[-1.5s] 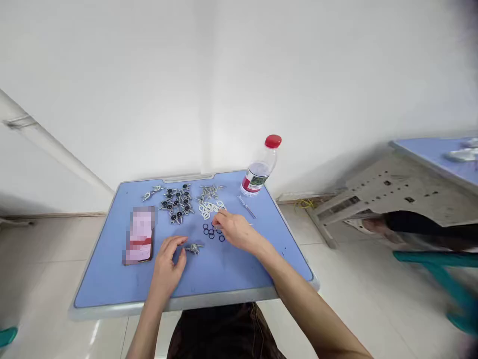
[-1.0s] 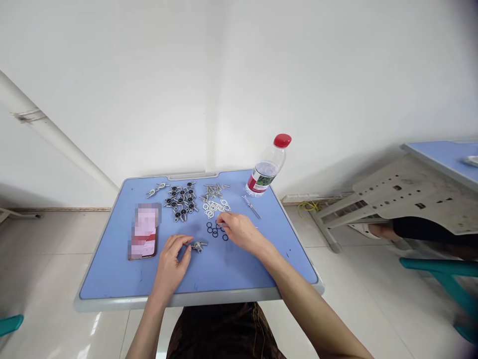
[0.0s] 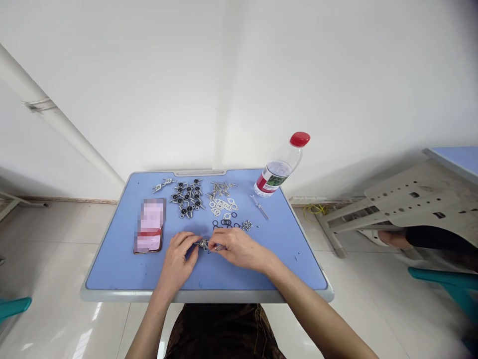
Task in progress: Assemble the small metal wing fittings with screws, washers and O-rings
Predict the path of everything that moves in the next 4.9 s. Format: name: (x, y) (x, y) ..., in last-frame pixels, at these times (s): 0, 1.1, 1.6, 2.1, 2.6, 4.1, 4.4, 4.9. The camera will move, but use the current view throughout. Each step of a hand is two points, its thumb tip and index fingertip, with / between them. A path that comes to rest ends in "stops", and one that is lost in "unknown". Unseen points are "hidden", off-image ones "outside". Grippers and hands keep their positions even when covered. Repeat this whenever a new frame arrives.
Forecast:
screwdriver with clear and red handle: (217, 247) (215, 230) (228, 223) (234, 231) (221, 227) (258, 219) (255, 215) hidden
right hand: (218, 245)/(212, 252) (212, 229)/(206, 227) (229, 217)/(223, 220) (239, 211)/(226, 223) (226, 219)/(219, 228) (261, 222)/(257, 225) (257, 218)/(253, 221) (237, 214)/(234, 211)

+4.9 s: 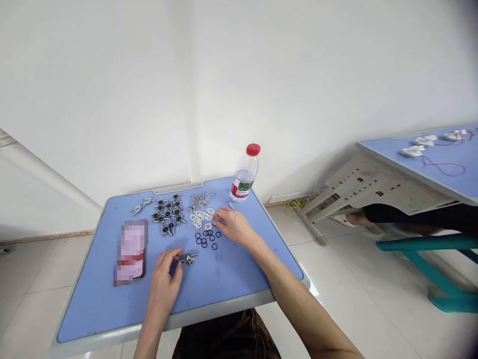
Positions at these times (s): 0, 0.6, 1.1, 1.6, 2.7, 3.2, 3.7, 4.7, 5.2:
right hand: (216, 222)/(213, 221) (210, 224)/(205, 222) (212, 223)/(211, 223) (212, 222)/(203, 220) (219, 219)/(217, 223) (217, 218)/(214, 221) (203, 249)/(201, 255) (200, 253)/(198, 260) (191, 250)/(193, 255)

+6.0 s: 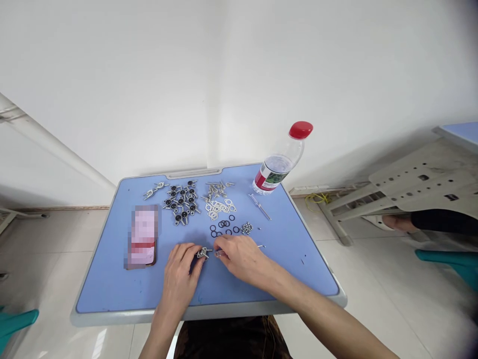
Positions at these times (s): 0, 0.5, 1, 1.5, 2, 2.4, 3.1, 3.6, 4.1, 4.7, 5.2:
screwdriver with clear and red handle: (221, 252) (220, 255) (257, 226) (264, 212) (326, 201) (305, 199) (283, 212) (256, 228) (216, 259) (213, 260) (226, 270)
left hand: (201, 255)/(203, 249) (199, 257)/(203, 250) (199, 258)/(202, 251) (201, 261)/(201, 252) (201, 262)/(199, 251) (201, 261)/(198, 251) (200, 259)/(199, 250) (186, 255)/(188, 246) (199, 265)/(206, 269) (196, 259)/(198, 269) (184, 250)/(185, 262)
right hand: (221, 251)/(219, 253) (224, 255)/(218, 254) (260, 206)/(251, 222) (270, 196)/(262, 212) (345, 179)/(329, 197) (308, 199)/(300, 199) (291, 202)/(286, 203) (240, 225)/(241, 229) (209, 268)/(204, 268) (208, 264)/(199, 267) (230, 277)/(224, 278)

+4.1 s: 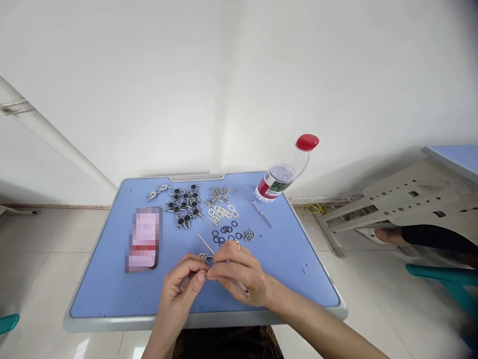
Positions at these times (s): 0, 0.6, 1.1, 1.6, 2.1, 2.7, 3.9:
screwdriver with clear and red handle: (223, 264) (219, 265) (234, 276) (233, 275) (233, 270) (234, 264) (249, 242)
tiny silver screw: hidden hidden (189, 262) (191, 261) (193, 262) (192, 258) (209, 236)
left hand: (203, 270)/(210, 275) (202, 264)/(202, 274) (189, 254)/(189, 266) (189, 254)/(189, 268) (190, 256)/(191, 268) (183, 251)/(192, 255) (201, 261)/(202, 254)
right hand: (216, 273)/(210, 274) (213, 270)/(206, 272) (238, 283)/(233, 284) (236, 281)/(231, 284) (238, 275)/(234, 276) (233, 266)/(234, 266) (248, 246)/(248, 243)

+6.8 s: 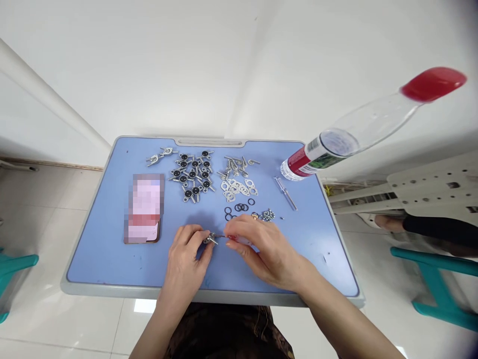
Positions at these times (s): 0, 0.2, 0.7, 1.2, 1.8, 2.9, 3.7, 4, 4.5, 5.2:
screwdriver with clear and red handle: (236, 238) (234, 235) (228, 234) (227, 240) (228, 238) (235, 231) (299, 202) (298, 197) (288, 196) (309, 207)
left hand: (207, 240)/(213, 235) (208, 240)/(212, 234) (207, 240)/(212, 234) (208, 239)/(211, 234) (208, 239)/(211, 234) (207, 240)/(211, 234) (216, 247)/(203, 239) (201, 243)/(200, 243) (201, 244)/(202, 244) (249, 233)/(249, 222)
right hand: (233, 238)/(223, 235) (234, 237)/(221, 232) (237, 236)/(216, 217) (227, 239)/(214, 226) (230, 240)/(214, 225) (232, 230)/(227, 219) (302, 188)/(296, 175) (298, 186)/(292, 174) (288, 186)/(281, 175) (328, 188)/(323, 175)

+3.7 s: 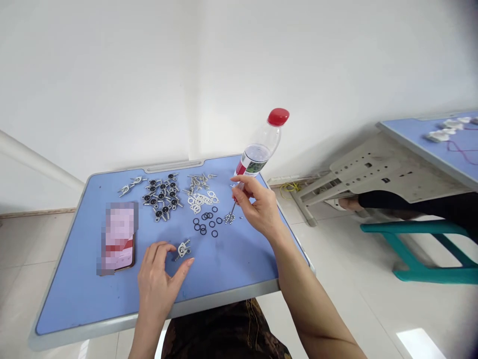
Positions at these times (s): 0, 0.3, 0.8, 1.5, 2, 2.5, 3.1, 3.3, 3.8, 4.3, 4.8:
screwdriver with clear and red handle: (236, 200) (236, 197) (232, 198) (236, 202) (241, 199) (240, 199) (238, 203) (234, 205) (229, 207) (235, 203) (230, 202)
left hand: (187, 255)/(176, 251) (172, 254)/(170, 254) (172, 255)/(172, 254) (210, 235)/(208, 225) (207, 224)/(210, 225) (214, 225)/(216, 221) (209, 225)/(211, 227) (206, 224)/(210, 226) (205, 225)/(208, 225) (158, 246)/(163, 233) (177, 262)/(177, 242)
right hand: (235, 190)/(230, 181) (234, 189)/(229, 181) (229, 191)/(224, 183) (241, 187)/(239, 179) (250, 184)/(247, 176) (248, 184)/(246, 176) (245, 188)/(244, 179) (240, 198)/(236, 185) (235, 204)/(237, 179) (241, 198)/(246, 174) (237, 197)/(242, 175)

